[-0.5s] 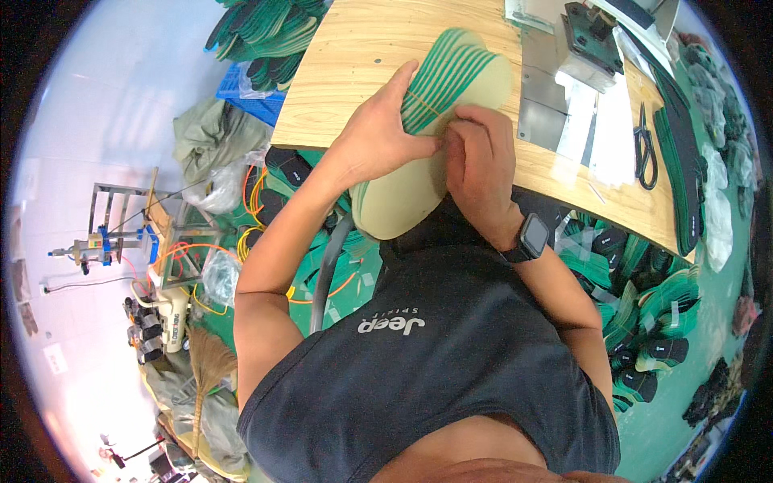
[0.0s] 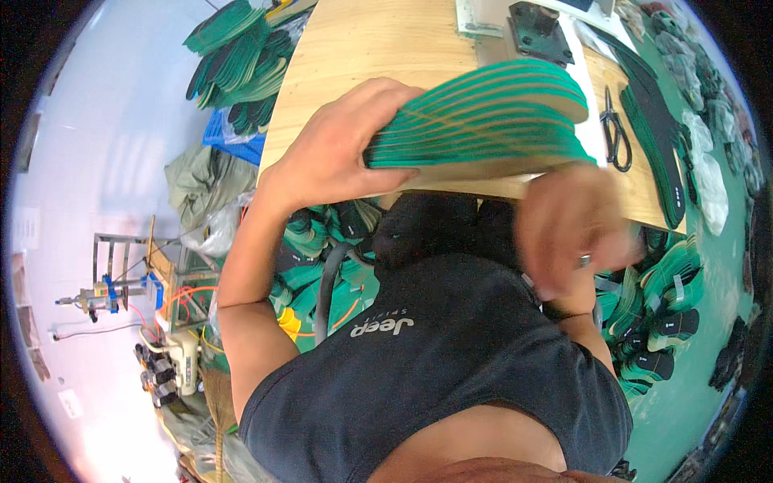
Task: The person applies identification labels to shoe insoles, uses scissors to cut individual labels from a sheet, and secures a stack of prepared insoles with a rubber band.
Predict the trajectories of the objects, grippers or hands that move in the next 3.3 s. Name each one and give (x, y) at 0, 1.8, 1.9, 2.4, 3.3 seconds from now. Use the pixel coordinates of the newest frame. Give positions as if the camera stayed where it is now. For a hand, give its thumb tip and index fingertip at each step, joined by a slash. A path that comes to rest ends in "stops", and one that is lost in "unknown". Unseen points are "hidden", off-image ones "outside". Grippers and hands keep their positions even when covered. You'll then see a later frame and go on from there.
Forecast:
stack of green insoles: (477, 127) (458, 118) (463, 122) (476, 145) (466, 138)
yellow rubber band: (465, 130) hidden hidden (537, 131) (617, 164)
left hand: (403, 169)/(423, 97) (388, 140)/(404, 93) (391, 142)/(408, 95) (416, 152)/(456, 101) (376, 150)/(382, 100)
right hand: (601, 273)/(585, 270) (663, 157)/(666, 147) (666, 163)/(672, 150) (501, 174)/(512, 121) (568, 193)/(586, 132)

